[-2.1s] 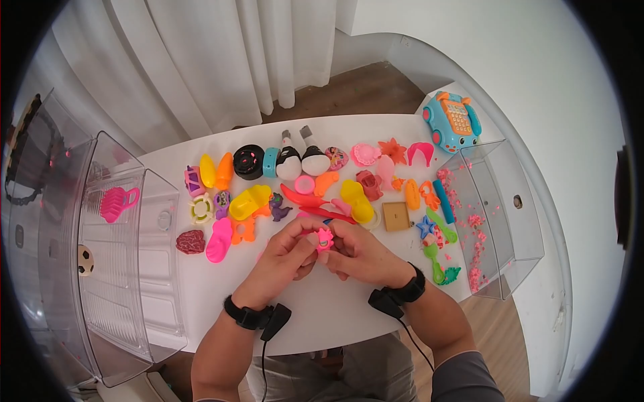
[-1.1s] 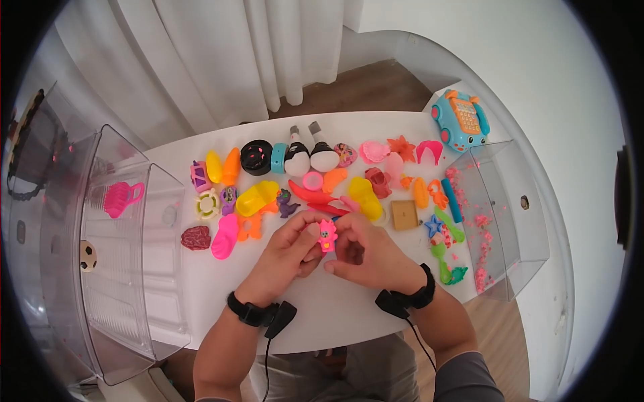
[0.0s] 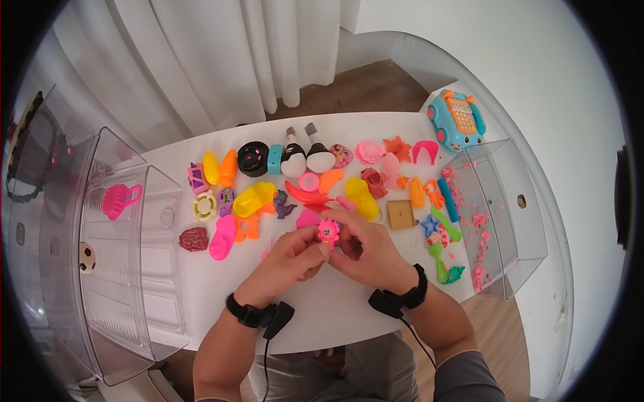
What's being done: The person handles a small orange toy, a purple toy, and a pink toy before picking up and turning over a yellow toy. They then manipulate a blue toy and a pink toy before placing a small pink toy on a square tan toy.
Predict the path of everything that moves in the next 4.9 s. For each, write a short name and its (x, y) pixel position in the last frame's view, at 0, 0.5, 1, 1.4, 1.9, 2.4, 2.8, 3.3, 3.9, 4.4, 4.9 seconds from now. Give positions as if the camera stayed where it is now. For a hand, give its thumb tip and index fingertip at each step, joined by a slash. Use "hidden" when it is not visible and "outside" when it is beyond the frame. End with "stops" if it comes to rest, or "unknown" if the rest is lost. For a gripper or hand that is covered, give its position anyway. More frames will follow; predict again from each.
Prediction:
small pink flower-shaped figure toy: (328, 232) (327, 234) (315, 223) (311, 218) (336, 229) (329, 204) stops
tan square tile: (401, 214) (401, 214) (401, 214) (401, 214) (401, 214) (401, 214) (401, 214) (401, 214) (402, 211) (349, 239) (317, 242)
left hand: (330, 244)/(339, 242) (322, 243)/(331, 244) (317, 235)/(320, 234) (315, 232)/(320, 230) (322, 242)/(330, 247) (333, 257)/(333, 265) (333, 260)/(329, 273) (332, 260)/(330, 269) (331, 260)/(332, 269) (325, 250)/(336, 257) (318, 248)/(318, 232)
right hand: (328, 255)/(326, 213) (326, 256)/(323, 213) (371, 220)/(364, 189) (356, 227)/(345, 204) (340, 236)/(340, 220) (368, 206)/(368, 196) (417, 198)/(418, 186) (412, 201)/(420, 175) (401, 220)/(406, 192) (357, 263)/(351, 204) (331, 269)/(333, 221)

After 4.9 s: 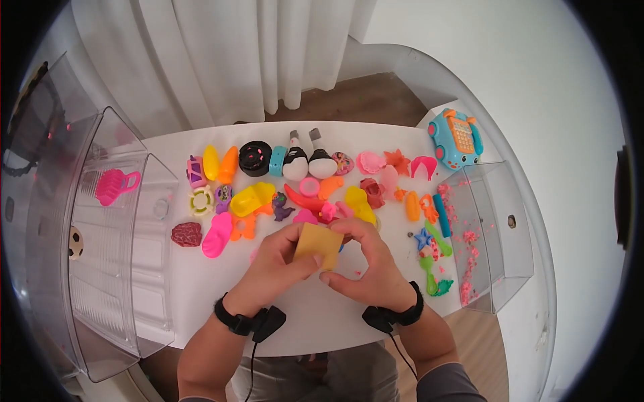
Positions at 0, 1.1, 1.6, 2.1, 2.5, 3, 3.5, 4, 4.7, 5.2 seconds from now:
tan square tile: (318, 247) (330, 233) (331, 236) (330, 246) (334, 240) (323, 243) (305, 229) (309, 237) (314, 232) (309, 240)
left hand: (317, 253)/(317, 237) (316, 249)/(316, 239) (311, 247)/(314, 215) (312, 253)/(319, 239) (324, 256)/(324, 237) (321, 250)/(317, 240) (310, 236)/(306, 225) (314, 236)/(311, 228) (309, 241)/(304, 232) (315, 242)/(306, 234)
right hand: (328, 275)/(335, 227) (343, 245)/(343, 241) (346, 244)/(345, 226) (346, 243)/(335, 236) (341, 247)/(335, 239) (336, 255)/(334, 240) (336, 263)/(334, 236) (346, 249)/(346, 229) (341, 255)/(341, 218) (339, 254)/(342, 217)

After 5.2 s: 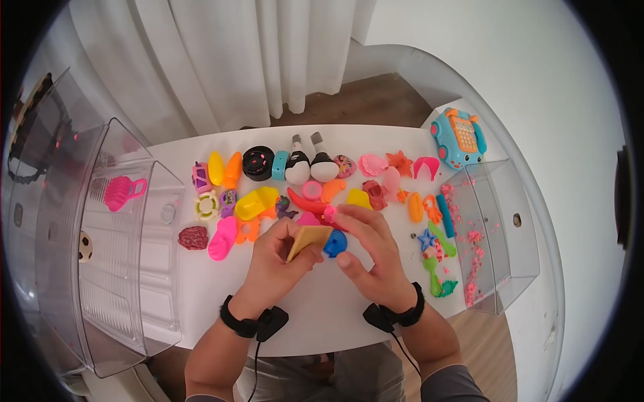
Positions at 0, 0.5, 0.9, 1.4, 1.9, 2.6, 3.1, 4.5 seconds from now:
tan square tile: (309, 242) (308, 240) (307, 238) (306, 231) (311, 235) (314, 242) (320, 240) (321, 261)
left hand: (315, 244)/(307, 236) (314, 244)/(310, 235) (308, 243)/(307, 234) (308, 241)/(300, 232) (310, 245)/(305, 234) (316, 247)/(316, 238) (316, 248)/(315, 238) (277, 217)/(286, 234)
right hand: (338, 255)/(341, 219) (341, 250)/(340, 219) (335, 260)/(335, 244) (341, 257)/(337, 229) (337, 256)/(337, 220) (334, 264)/(337, 215) (332, 263)/(342, 223) (332, 281)/(333, 241)

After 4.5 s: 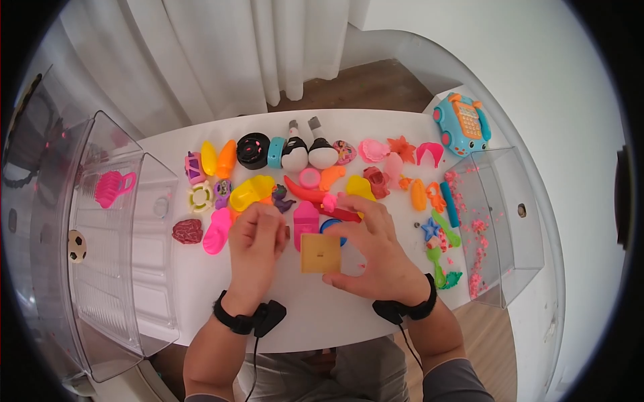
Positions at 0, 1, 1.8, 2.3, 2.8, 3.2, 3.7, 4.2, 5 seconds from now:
tan square tile: (320, 253) (309, 270) stops
blue translucent cone toy: (332, 229) (332, 229) (303, 271) (302, 268) (301, 269) (303, 270) stops
left hand: (272, 208)/(283, 225) (258, 204)/(269, 220) stops
right hand: (332, 274)/(333, 233) (345, 256)/(336, 224) (315, 288)/(312, 258) (311, 285)/(311, 252) (313, 285)/(307, 254) (314, 287)/(306, 255) (316, 289)/(302, 256) (317, 285)/(306, 258) (313, 289)/(313, 257)

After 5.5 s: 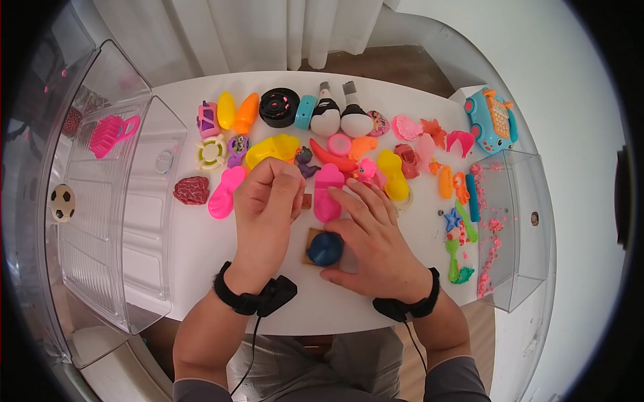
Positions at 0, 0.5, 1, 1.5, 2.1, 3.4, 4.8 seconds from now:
small brown square piece: (307, 201) (307, 201) (307, 201) (307, 201) (307, 201) (307, 201) (342, 213)
translucent white ring: (404, 198) (404, 198) hidden hidden (403, 205) (409, 207) (413, 212)
left hand: (289, 163)/(297, 188) (289, 162)/(298, 187) (289, 165)/(293, 189) (282, 166)/(285, 187) (281, 163)/(283, 186) (280, 162)/(284, 183) (339, 198)/(339, 198)
right hand: (332, 271)/(334, 232) (337, 266)/(336, 226) (359, 244)/(364, 216) (425, 188)/(436, 176) (395, 205)/(420, 185) (401, 200)/(405, 192) (341, 225)/(351, 204)

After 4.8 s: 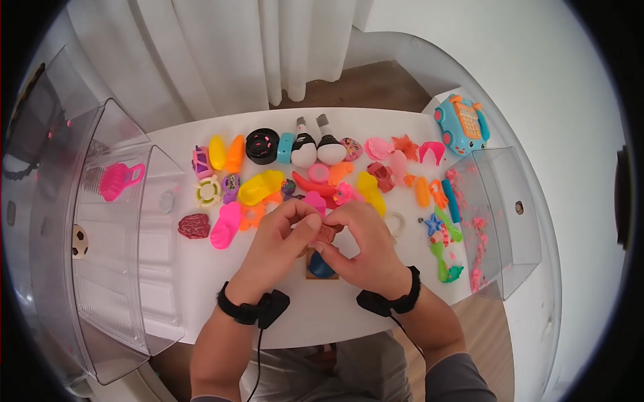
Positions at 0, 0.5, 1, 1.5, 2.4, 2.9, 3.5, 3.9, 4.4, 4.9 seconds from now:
small brown square piece: (325, 232) (299, 199) (293, 216) (291, 218) stops
left hand: (319, 220)/(320, 220) (303, 206)/(306, 217) (300, 226)/(284, 217) (292, 231)/(284, 225) (265, 202)/(248, 222) (263, 200)/(250, 223) stops
right hand: (325, 243)/(329, 223) (349, 227)/(345, 208) (374, 199)/(376, 185) (378, 192)/(380, 179) (393, 193)/(395, 177) (421, 183)/(423, 171) (411, 187)/(418, 178) (411, 185)/(414, 171) (408, 188)/(409, 181) (411, 187)/(410, 181)

